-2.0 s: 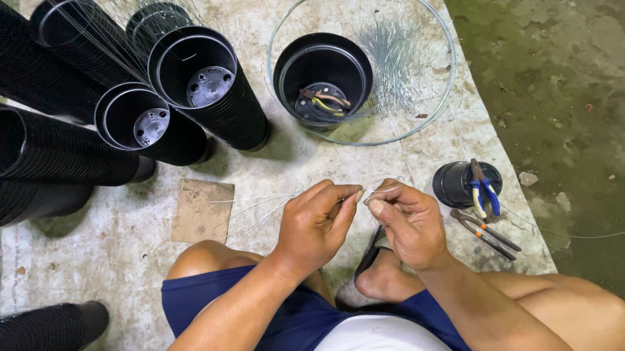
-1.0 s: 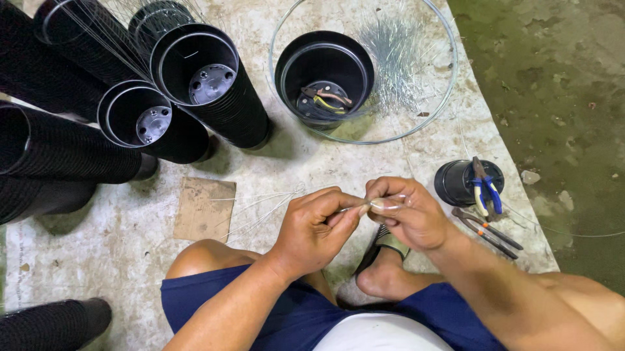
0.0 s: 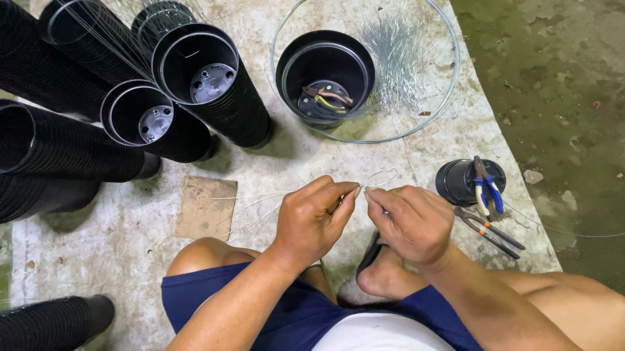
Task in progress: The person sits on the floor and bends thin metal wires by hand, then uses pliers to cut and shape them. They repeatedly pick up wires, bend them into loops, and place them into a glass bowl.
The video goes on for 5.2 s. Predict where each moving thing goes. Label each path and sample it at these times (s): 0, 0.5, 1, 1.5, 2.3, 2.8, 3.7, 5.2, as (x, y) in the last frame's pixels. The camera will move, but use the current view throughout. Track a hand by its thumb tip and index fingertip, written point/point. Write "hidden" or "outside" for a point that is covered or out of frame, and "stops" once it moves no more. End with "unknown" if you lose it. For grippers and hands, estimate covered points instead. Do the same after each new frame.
thin twisted metal wire bundle: (363, 189) (368, 202) (371, 209) (377, 223) (376, 217) (380, 223) (378, 217) (382, 211)
left hand: (356, 193)/(355, 187) (360, 210)/(361, 205) (363, 215)/(361, 209) (357, 239)/(368, 226) (366, 225)/(365, 218) (367, 239)/(368, 227) (370, 221)/(368, 221) (370, 210)/(366, 203)
right hand: (369, 197)/(372, 190) (380, 203)/(381, 199) (379, 205)/(377, 211) (376, 218)/(383, 229) (382, 222)/(384, 206) (387, 231)/(386, 219) (386, 221)/(391, 209) (399, 220)/(392, 223)

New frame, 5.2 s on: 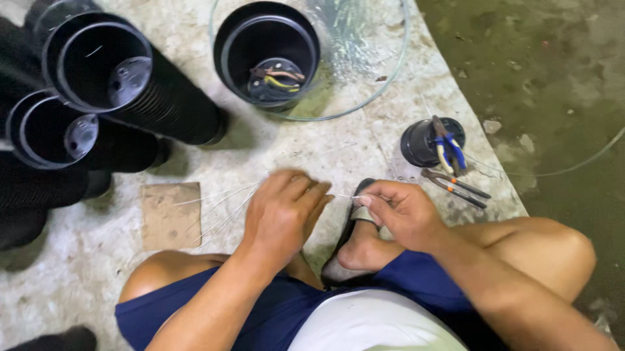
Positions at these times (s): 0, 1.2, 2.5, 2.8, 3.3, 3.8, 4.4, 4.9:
thin twisted metal wire bundle: (347, 197) (353, 155) (344, 154) (341, 155) (325, 152) (321, 150) (326, 162) (330, 162)
blue and cream handled pliers: (446, 143) (445, 145) (422, 156) (417, 161) (368, 159) (369, 188) (353, 200) (349, 199)
left hand: (331, 200)/(326, 192) (330, 186)/(329, 180) (320, 183)/(319, 176) (320, 182)/(320, 175) (308, 178)/(309, 172) (304, 182)/(304, 175) (310, 192)/(311, 189) (313, 188)/(312, 192)
right hand: (366, 202)/(360, 206) (441, 166)/(460, 148) (413, 161)/(424, 168) (413, 165)/(422, 168) (380, 172)/(376, 168) (366, 209)/(354, 204) (355, 221)/(349, 211) (350, 218)/(349, 203)

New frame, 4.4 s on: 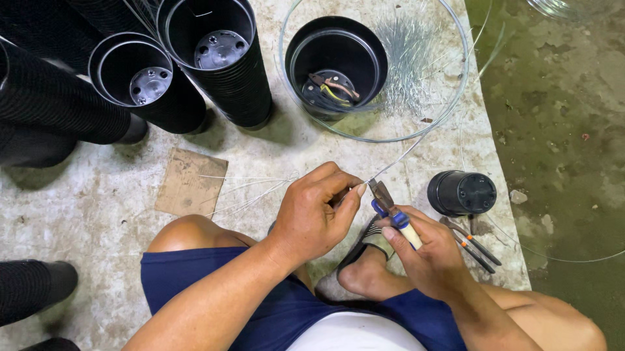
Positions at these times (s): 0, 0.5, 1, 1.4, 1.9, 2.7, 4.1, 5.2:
left hand: (361, 192)/(361, 189) (363, 190)/(359, 193) (365, 191)/(368, 198) (365, 189)/(372, 198) (364, 188)/(373, 197) (370, 187)/(364, 173) (352, 195)/(357, 171) (364, 193)/(363, 187)
right hand: (385, 234)/(381, 223) (383, 229)/(385, 215) (384, 230)/(386, 214) (384, 228)/(387, 214) (385, 228)/(387, 216) (392, 218)/(396, 207) (380, 224)/(383, 209) (381, 227)/(384, 215)

